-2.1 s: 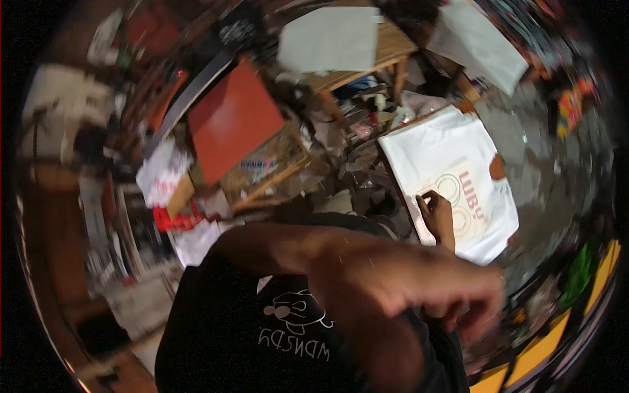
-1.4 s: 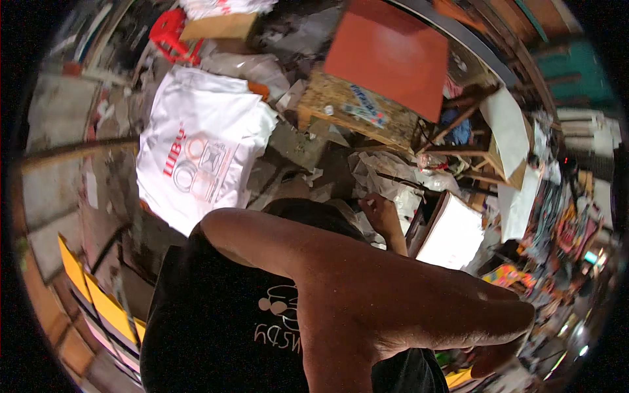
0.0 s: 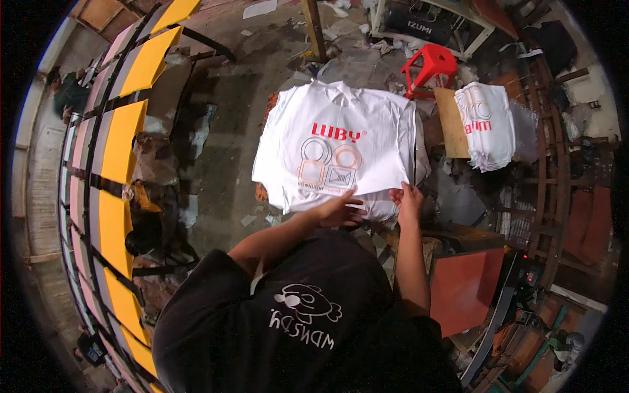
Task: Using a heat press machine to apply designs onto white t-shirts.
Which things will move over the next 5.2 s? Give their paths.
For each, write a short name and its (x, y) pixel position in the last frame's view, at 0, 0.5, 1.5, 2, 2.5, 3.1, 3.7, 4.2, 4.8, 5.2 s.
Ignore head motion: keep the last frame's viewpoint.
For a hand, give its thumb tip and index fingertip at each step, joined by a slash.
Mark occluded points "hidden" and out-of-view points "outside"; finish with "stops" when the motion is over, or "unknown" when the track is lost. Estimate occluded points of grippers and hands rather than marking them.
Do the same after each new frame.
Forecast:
white LUBY printed t-shirt: (332, 143) (313, 130) (403, 202) outside outside outside outside (431, 364) (437, 359) (436, 366)
left hand: (352, 188)/(363, 204) (395, 182)/(393, 199) (302, 118)/(312, 129) (415, 300)/(413, 311) (412, 347)/(410, 344) (454, 348)/(450, 346) (458, 330)/(454, 331) (487, 316)/(484, 319) (485, 325)/(485, 322) (491, 312)/(486, 318)
right hand: (403, 184)/(402, 187) (404, 198)/(404, 206) (425, 343)/(427, 339) outside (272, 346)/(271, 340) (331, 365)/(335, 360) (357, 364)/(361, 360) (404, 354)/(410, 349) (406, 346)/(412, 340) (404, 340)/(408, 335)

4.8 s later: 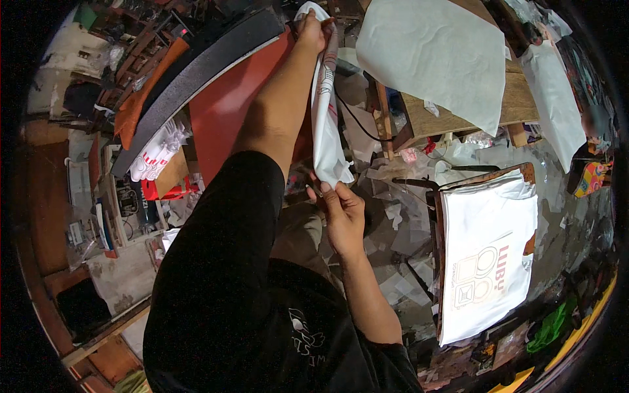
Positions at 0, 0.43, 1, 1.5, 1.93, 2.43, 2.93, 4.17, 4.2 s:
white LUBY printed t-shirt: (327, 103) (328, 104) (301, 113) (276, 122) (265, 119) (251, 127) (250, 136) (173, 182) (171, 183)
left hand: (308, 9)/(311, 9) (282, 20)/(294, 19) (225, 53)/(228, 51) (213, 78)/(211, 79) (203, 78)/(187, 73) (189, 103)/(180, 98) (189, 103)/(181, 98) (237, 204)/(235, 207) (238, 204)/(236, 206)
right hand: (325, 186)/(316, 175) (313, 196)/(304, 193) (298, 231)/(293, 229) (277, 236)/(269, 230) (263, 235)/(262, 245) (254, 236)/(250, 238) (235, 228)/(231, 234) (359, 128)/(358, 137) (359, 128)/(359, 136)

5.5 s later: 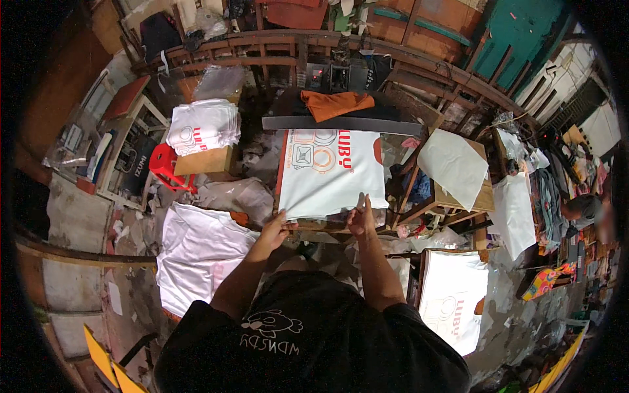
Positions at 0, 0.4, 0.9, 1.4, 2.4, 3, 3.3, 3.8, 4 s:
left hand: (283, 211)/(289, 212) (282, 210)/(286, 211) (284, 213)/(285, 216) (285, 216)/(285, 217) (483, 369)/outside (313, 270)/(312, 261) (278, 289)/(278, 293) (274, 278)/(273, 286) (304, 251)/(304, 259)
right hand: (367, 196)/(356, 204) (375, 197)/(369, 199) (379, 207)/(377, 209) (379, 211)/(377, 213) (364, 299)/(363, 299) (348, 307)/(347, 305) (355, 300)/(353, 302) (451, 230)/(440, 236) (465, 203)/(455, 210)

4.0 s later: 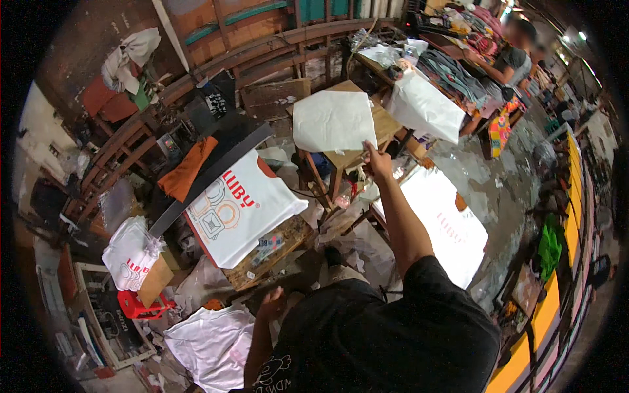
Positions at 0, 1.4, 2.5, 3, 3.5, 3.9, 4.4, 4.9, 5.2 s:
translucent white protective sheet: (334, 121) (301, 186) (269, 224) (273, 219) (266, 224) (277, 223) (247, 220) (237, 215) (245, 217)
left hand: (279, 288)/(286, 292) (260, 215)/(260, 216) (279, 269)/(280, 266) (251, 251)/(253, 250) (248, 264)/(247, 263) (271, 267)/(270, 265) (246, 253)/(245, 252) (252, 243)/(253, 242) (237, 249)/(238, 248)
right hand: (369, 142)/(367, 154) (339, 210)/(341, 215) (307, 206)/(307, 202) (313, 219)/(309, 217) (304, 225)/(304, 228) (314, 213)/(313, 211) (279, 194)/(280, 190) (259, 217)/(261, 221) (276, 208)/(279, 210)

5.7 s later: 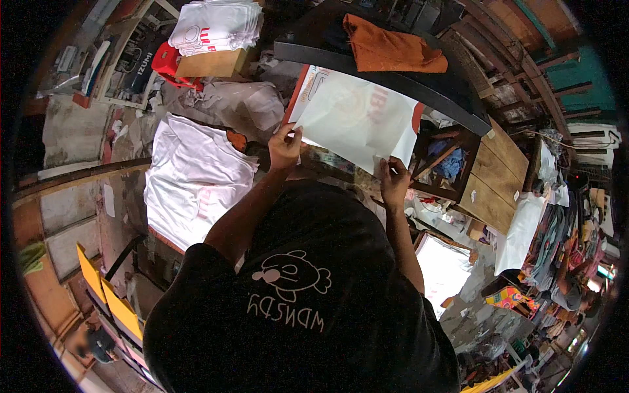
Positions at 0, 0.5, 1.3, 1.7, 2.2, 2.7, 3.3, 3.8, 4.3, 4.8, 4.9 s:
translucent white protective sheet: (356, 118) (350, 118) (345, 93) (348, 93) stops
white LUBY printed t-shirt: (197, 177) (197, 177) (197, 177) (197, 177) (197, 177) (197, 177) (197, 177) (197, 177) (197, 177) (188, 195) (188, 195)
left hand: (301, 131)/(300, 129) (294, 147)/(294, 145) (295, 95)/(289, 95) (294, 96)/(287, 97) (295, 100)/(286, 101) (291, 100)/(280, 98) (236, 197)/(233, 198) (247, 241)/(251, 243) (236, 244)/(245, 245) (239, 248)/(241, 247) (241, 247)/(243, 247)
right hand: (384, 162)/(384, 162) (382, 163)/(381, 161) (380, 120)/(381, 120) (379, 126)/(382, 125) (379, 129)/(387, 128) (381, 136)/(387, 139) (364, 234)/(363, 231) (354, 217)/(356, 216) (258, 174)/(260, 166) (264, 166)/(268, 163) (264, 167)/(268, 163)

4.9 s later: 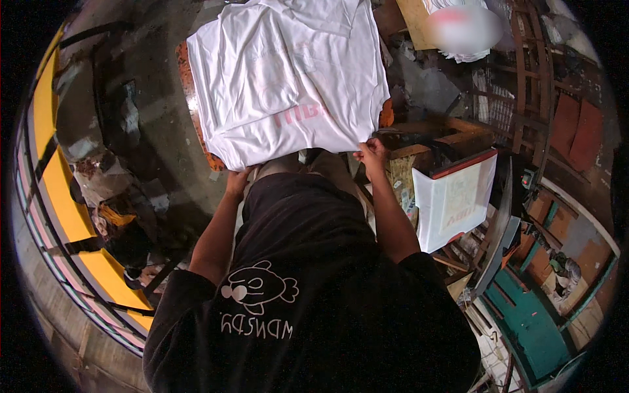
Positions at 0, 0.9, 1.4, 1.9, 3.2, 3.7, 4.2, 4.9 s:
white LUBY printed t-shirt: (285, 81) (291, 94) (286, 86) outside (320, 171) (294, 89) (278, 56) (280, 55)
left hand: (254, 167)/(247, 161) (257, 163)/(239, 164) (263, 148)/(263, 152) unknown
right hand: (359, 142)/(364, 142) (385, 129)/(372, 121) (387, 126)/(381, 123) outside (431, 177)/(432, 162) (403, 22)/(397, 15) outside outside

